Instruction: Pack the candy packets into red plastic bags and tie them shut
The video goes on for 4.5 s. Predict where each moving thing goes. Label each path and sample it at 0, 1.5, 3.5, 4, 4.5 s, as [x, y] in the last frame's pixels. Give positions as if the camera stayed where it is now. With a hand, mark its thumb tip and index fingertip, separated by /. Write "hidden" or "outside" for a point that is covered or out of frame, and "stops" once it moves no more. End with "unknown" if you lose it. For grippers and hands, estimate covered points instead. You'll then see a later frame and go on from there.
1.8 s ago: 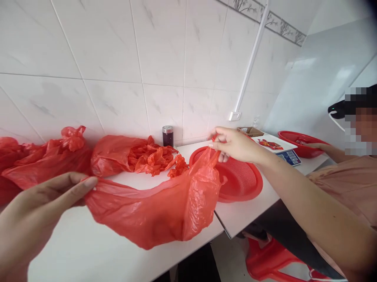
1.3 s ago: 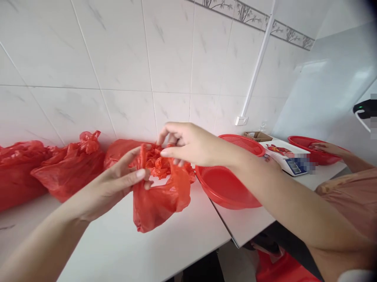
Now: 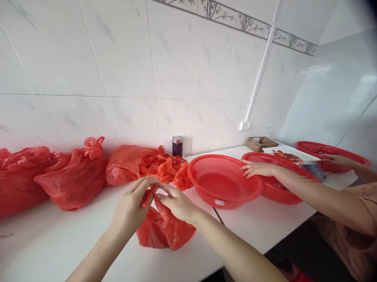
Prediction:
red plastic bag: [165, 223] [166, 229] hidden outside hidden
red plastic bag: [187, 180] [187, 180] [187, 180] [187, 180] [175, 195]
left hand: [149, 193]/[158, 186] [147, 220]/[148, 228] unknown
right hand: [156, 194]/[150, 194] [193, 220]/[187, 217] [191, 216]/[194, 210] [188, 196]/[188, 193] [185, 197]/[178, 194]

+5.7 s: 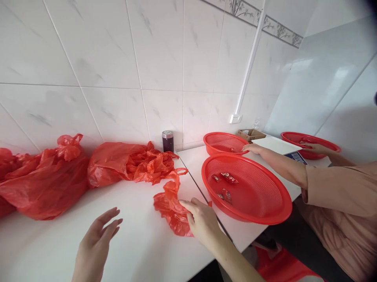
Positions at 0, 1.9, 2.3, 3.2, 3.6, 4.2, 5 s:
red plastic bag: [173, 208] hidden [180, 243] [159, 247] [143, 233] [139, 213] [115, 268]
bunch of red candy packets: [225, 185] [217, 180] [197, 179] [174, 238] hidden hidden hidden
right hand: [192, 214]/[177, 204] [215, 183]/[214, 181] [188, 179]/[185, 178] [210, 221]/[200, 210] [183, 154]/[183, 149] [174, 156]/[172, 149] [134, 260]/[137, 259]

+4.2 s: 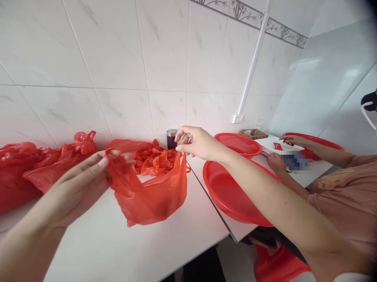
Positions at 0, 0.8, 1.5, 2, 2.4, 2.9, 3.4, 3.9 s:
red plastic bag: [150, 194] [135, 231] [157, 232] [148, 229] [151, 229] [155, 226] [155, 229] [159, 224]
left hand: [108, 156]/[122, 151] [147, 192]/[153, 203] [152, 201]/[161, 192] [121, 226]/[126, 231] [133, 221]/[139, 220] [135, 230]/[144, 218] [140, 216]/[146, 214] [133, 231]/[142, 219]
right hand: [178, 149]/[177, 144] [149, 225]/[150, 225] [163, 190]/[165, 196] [182, 184]/[182, 191] [164, 197]/[161, 201] [174, 192]/[172, 196] [172, 197]/[172, 199] [178, 194]/[177, 196]

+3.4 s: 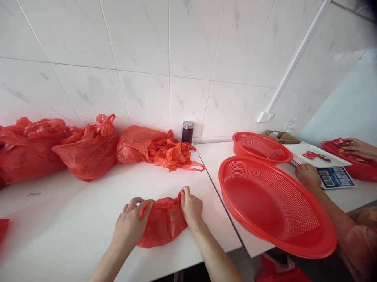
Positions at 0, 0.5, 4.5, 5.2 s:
red plastic bag: hidden hidden [167, 162] [175, 177]
red plastic colander basket: [262, 148] [262, 148] [254, 209] [238, 178]
left hand: [149, 206]/[154, 205] [141, 219]/[150, 208] [180, 165]/[177, 160] [161, 181]/[169, 196]
right hand: [182, 192]/[181, 194] [189, 190]/[187, 192] [309, 246]/[308, 241] [182, 211]/[191, 182]

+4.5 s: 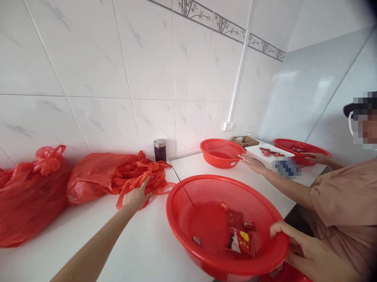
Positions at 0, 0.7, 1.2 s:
red plastic bag: [137, 190] [135, 212] [119, 275]
red plastic colander basket: [225, 223] [207, 193] [207, 193]
left hand: [152, 190]/[149, 185] [115, 223]/[128, 240] outside
right hand: [274, 248]/[274, 243] [144, 255]/[155, 213] [148, 249]/[146, 248]

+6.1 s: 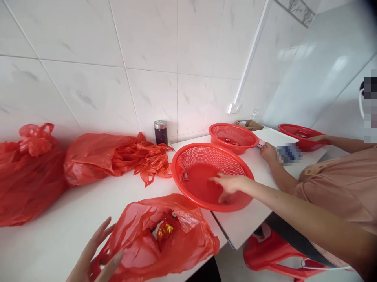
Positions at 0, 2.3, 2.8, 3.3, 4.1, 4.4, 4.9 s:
red plastic bag: [159, 239] [158, 257] [129, 265] [92, 264] [114, 260] outside outside
bunch of red and gold candy packets: [165, 230] [163, 241] [156, 244] hidden hidden hidden hidden
small wrapped candy: [185, 176] [171, 204] hidden hidden hidden hidden hidden
left hand: [117, 243]/[108, 219] [102, 277]/[108, 248] unknown
right hand: [220, 202]/[208, 177] [157, 231]/[166, 214] [204, 258]/[207, 250] [180, 161]/[170, 164] [129, 160]/[132, 167] [119, 198]/[112, 184] [102, 272]/[112, 250]

